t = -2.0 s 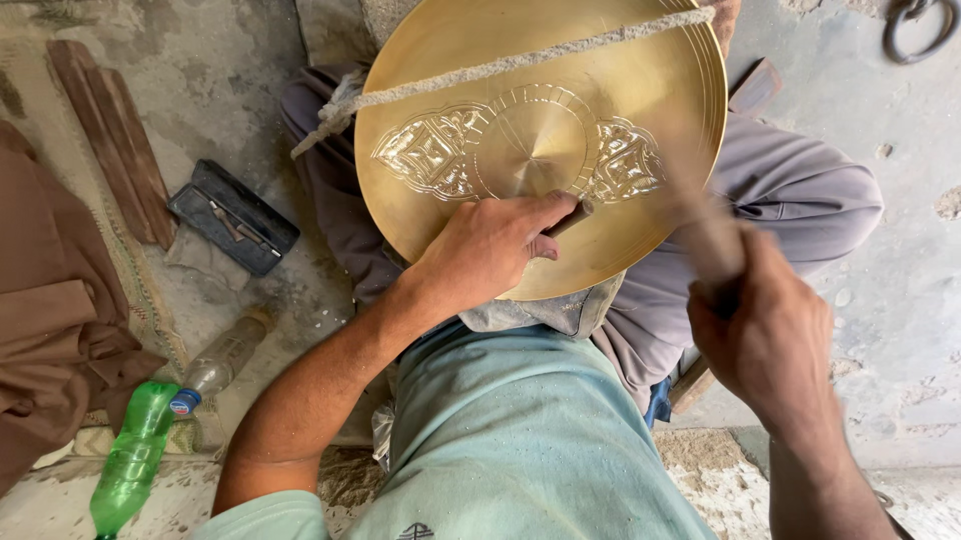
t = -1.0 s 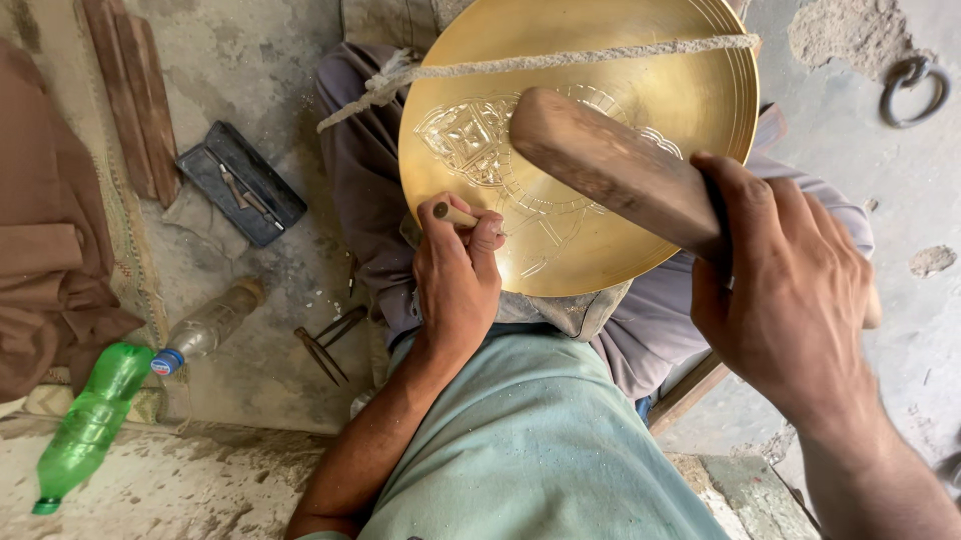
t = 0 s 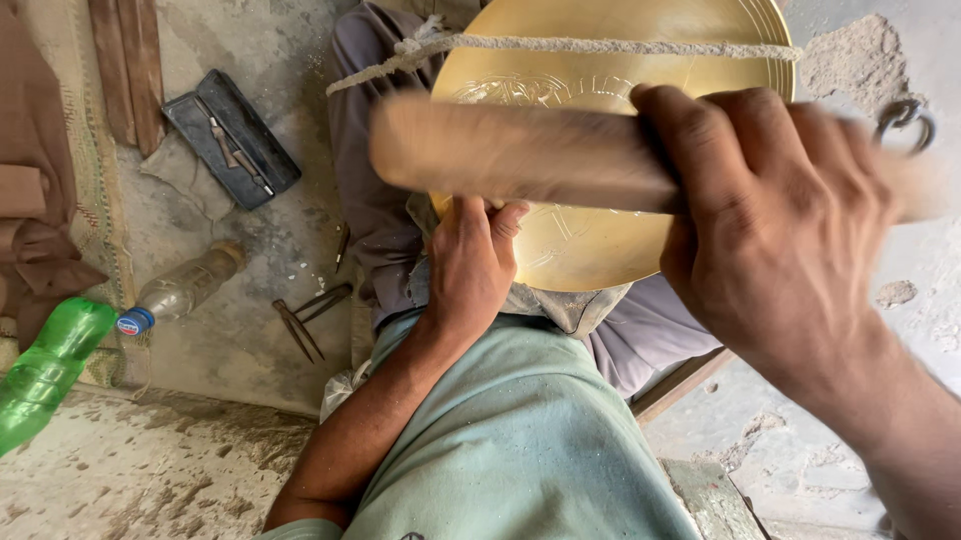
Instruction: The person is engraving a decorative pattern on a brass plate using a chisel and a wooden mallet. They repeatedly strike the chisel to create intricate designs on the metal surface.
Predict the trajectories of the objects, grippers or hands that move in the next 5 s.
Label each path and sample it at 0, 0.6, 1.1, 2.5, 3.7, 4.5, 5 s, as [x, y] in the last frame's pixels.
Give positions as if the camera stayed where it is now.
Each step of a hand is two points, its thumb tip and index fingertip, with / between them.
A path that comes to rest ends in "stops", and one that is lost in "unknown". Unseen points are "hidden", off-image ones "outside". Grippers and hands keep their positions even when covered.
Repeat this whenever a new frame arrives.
small metal chisel: [494, 206] [524, 195] [545, 184] [762, 235] [735, 267] [699, 248] [680, 231]
wooden mallet stick: [616, 159] [677, 111] [745, 82] [909, 315] [805, 317] [809, 295] [769, 280]
left hand: [524, 203]/[496, 196] [554, 208]/[523, 185] [574, 208]/[545, 179] [740, 256]/[805, 213] [709, 260]/[770, 250] [673, 250]/[724, 234] [662, 252]/[705, 206]
right hand: [699, 144]/[674, 96] [753, 157]/[735, 100] [809, 152]/[796, 94] [856, 360]/[922, 328] [801, 360]/[853, 333] [782, 341]/[815, 301] [787, 324]/[816, 286]

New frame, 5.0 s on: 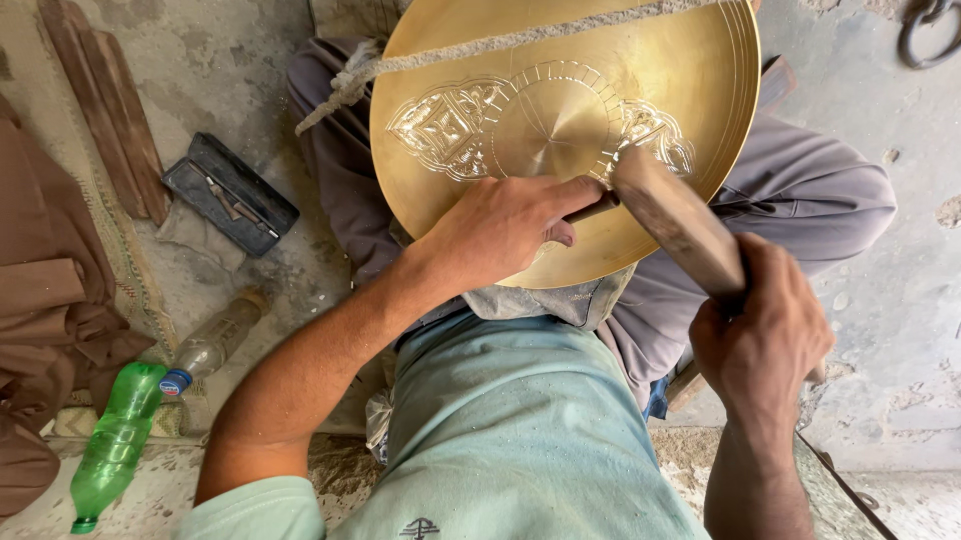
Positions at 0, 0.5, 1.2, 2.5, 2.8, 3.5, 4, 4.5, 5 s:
small metal chisel: [586, 210] [421, 216] [420, 225] [458, 202] [472, 192] [461, 214] [492, 204] [525, 194] [574, 187]
wooden mallet stick: [698, 243] [683, 205] [505, 190] [586, 152] [601, 137] [602, 184] [624, 201] [697, 175] [761, 234]
left hand: [573, 234]/[604, 180] [455, 212]/[431, 209] [448, 218]/[423, 213] [485, 215]/[455, 195] [495, 214]/[468, 192] [498, 221]/[465, 202] [515, 224]/[488, 217] [536, 219]/[520, 189] [569, 216]/[587, 166]
right hand: [724, 286]/[745, 242] [703, 264]/[718, 209] [579, 159]/[544, 142] [670, 141]/[636, 122] [680, 161]/[652, 111] [688, 198]/[678, 135] [701, 193]/[678, 150] [762, 221]/[760, 178] [737, 292]/[776, 253]

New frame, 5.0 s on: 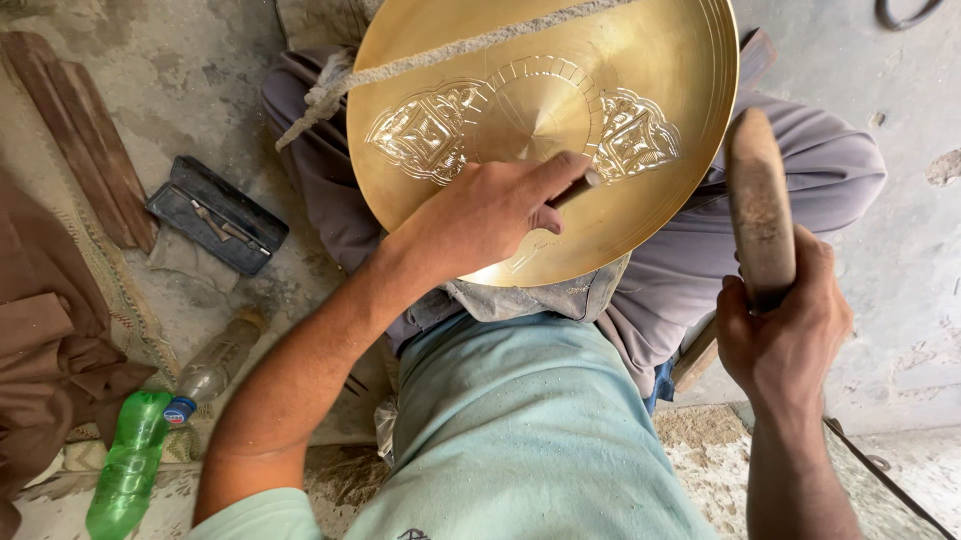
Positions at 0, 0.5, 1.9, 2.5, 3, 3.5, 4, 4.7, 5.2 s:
round brass plate: [541, 120] [541, 120] [544, 132] [494, 131] [477, 114] stops
small metal chisel: [571, 191] [601, 215] [475, 204] [524, 226] [643, 207] [679, 238] [679, 261] [659, 265] [644, 252]
wooden mallet stick: [763, 218] [735, 246] [711, 239] [789, 183] [900, 219] [812, 303] [751, 324] [788, 329] [726, 291]
left hand: [568, 219]/[582, 169] [576, 214]/[622, 192] [507, 231]/[476, 199] [567, 268]/[539, 231] [654, 248]/[650, 195] [664, 265]/[701, 218] [635, 263]/[697, 250] [612, 250]/[683, 256] [593, 246]/[653, 239]
right hand: [744, 278]/[780, 237] [724, 267]/[763, 244] [649, 292]/[705, 265] [712, 254]/[782, 224] [847, 280]/[945, 224] [830, 338]/[862, 292] [735, 368]/[785, 342] [716, 354]/[757, 331] [721, 334]/[757, 306]

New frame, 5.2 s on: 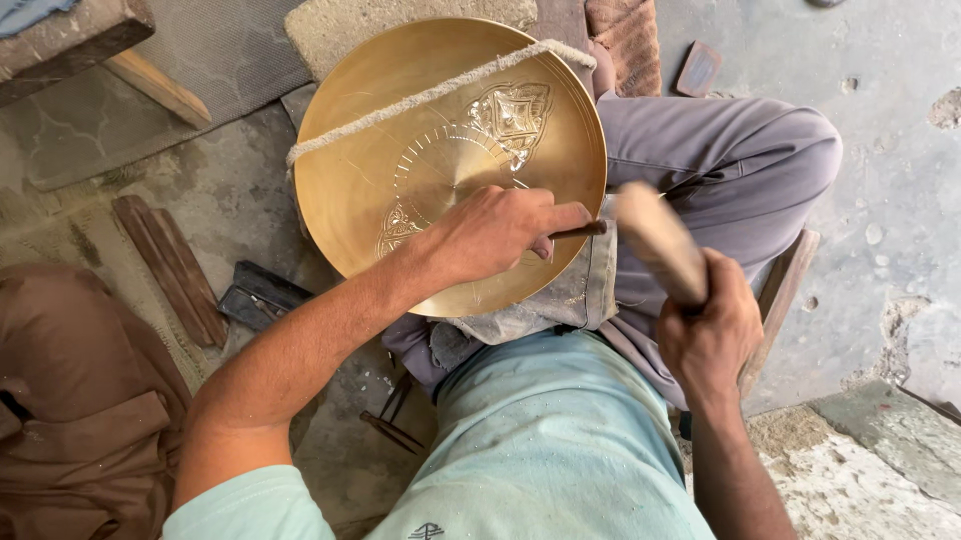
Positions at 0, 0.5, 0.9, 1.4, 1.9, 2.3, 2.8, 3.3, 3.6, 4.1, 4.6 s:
small metal chisel: [577, 231] [552, 215] [562, 209] [575, 240] [563, 224] [544, 211] [516, 204] [488, 172] [549, 165] [552, 163] [533, 164]
wooden mallet stick: [670, 252] [705, 216] [699, 245] [669, 284] [655, 257] [734, 188] [706, 137] [668, 188] [728, 180] [722, 139] [692, 120]
left hand: [537, 237]/[580, 218] [537, 235]/[558, 205] [544, 226]/[569, 194] [544, 224]/[591, 229] [524, 224]/[567, 210] [518, 229]/[543, 200] [510, 225]/[519, 190] [511, 196]/[491, 163] [552, 194]/[551, 146] [552, 187]/[556, 144] [548, 188]/[535, 146]
right hand: [678, 291]/[697, 257] [691, 275]/[707, 248] [687, 295]/[713, 260] [678, 318]/[709, 291] [662, 295]/[690, 260] [679, 256]/[698, 221] [648, 208]/[666, 173] [682, 224]/[695, 173] [714, 229]/[748, 189] [731, 175]/[747, 121] [724, 140]/[721, 87]

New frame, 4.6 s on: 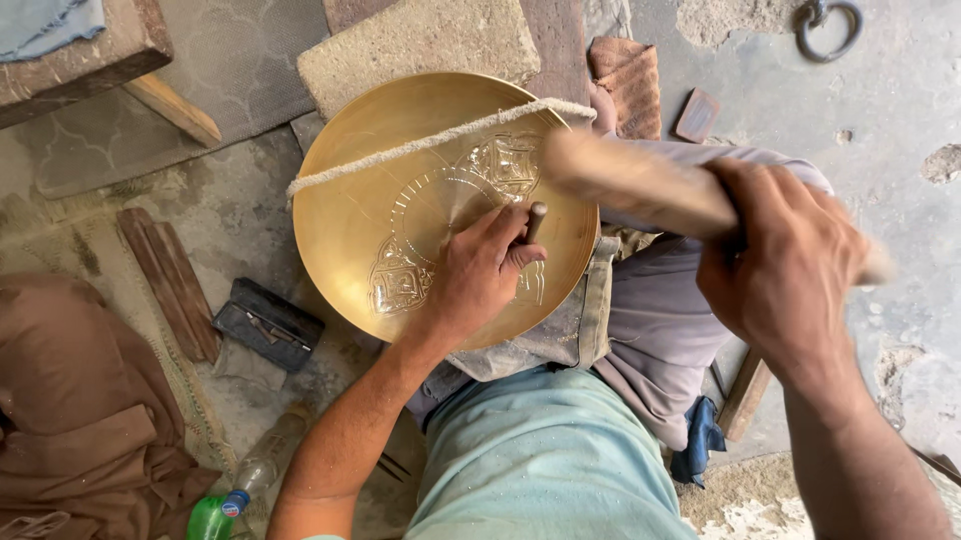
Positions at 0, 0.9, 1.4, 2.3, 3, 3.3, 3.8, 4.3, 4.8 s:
small metal chisel: [533, 225] [546, 230] [559, 218] [574, 238] [528, 231] [507, 232] [459, 251] [312, 345] [305, 315]
wooden mallet stick: [691, 201] [691, 229] [717, 272] [717, 250] [667, 216] [637, 197] [610, 241] [560, 217] [674, 278]
left hand: [547, 249]/[536, 208] [548, 255]/[544, 222] [564, 251]/[566, 212] [552, 253]/[577, 225] [527, 255]/[531, 217] [516, 257]/[505, 220] [479, 265]/[460, 245] [347, 350]/[326, 340] [339, 316]/[311, 296]
right hand: [722, 222]/[720, 174] [716, 245]/[718, 205] [698, 306]/[725, 280] [699, 288]/[731, 247] [684, 228]/[682, 187] [665, 216]/[657, 178] [641, 251]/[626, 211] [559, 274]/[582, 242] [621, 301]/[642, 290]

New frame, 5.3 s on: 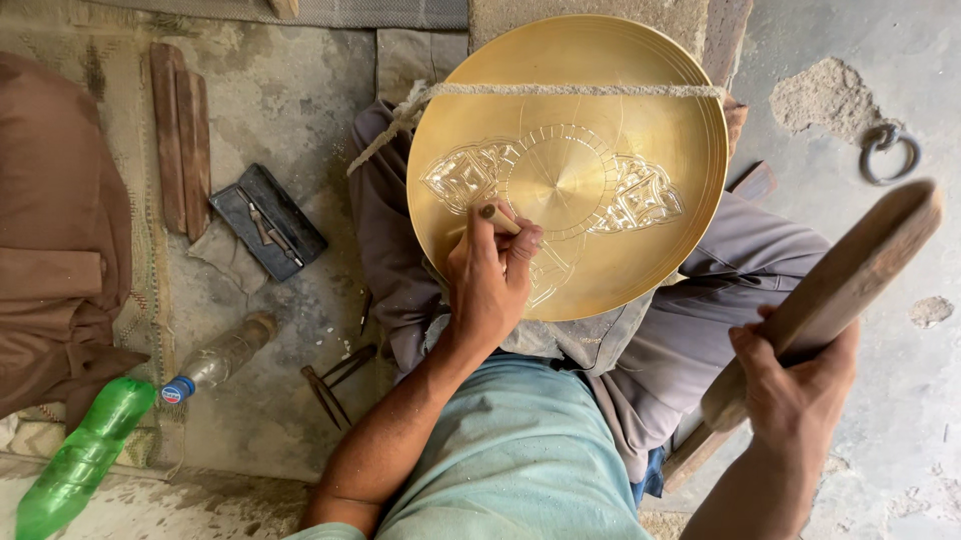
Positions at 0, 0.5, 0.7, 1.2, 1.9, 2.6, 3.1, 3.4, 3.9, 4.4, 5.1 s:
small metal chisel: [503, 222] [501, 226] hidden hidden hidden hidden [510, 243] [528, 237] [559, 227] [593, 219] [594, 226]
wooden mallet stick: [826, 300] [629, 169] [612, 222] [587, 221] [571, 226] [589, 232] [608, 222] [601, 220] [682, 263] [754, 304] [766, 258]
left hand: [538, 226]/[515, 217] [532, 234]/[512, 225] [529, 239]/[516, 241] [526, 243]/[510, 242] [519, 245]/[511, 224] [523, 251]/[507, 256] [529, 250]/[516, 240] [540, 242]/[521, 229] [564, 248]/[557, 218] [576, 227]/[604, 198] [569, 239]/[602, 210]
right hand: [743, 327]/[799, 298] [682, 173]/[689, 132] [639, 178]/[628, 157] [634, 206]/[618, 181] [630, 225]/[619, 189] [658, 249]/[637, 193] [661, 235]/[632, 188] [676, 240]/[654, 188] [745, 292]/[749, 253] [695, 334]/[728, 336] [685, 291]/[718, 283]

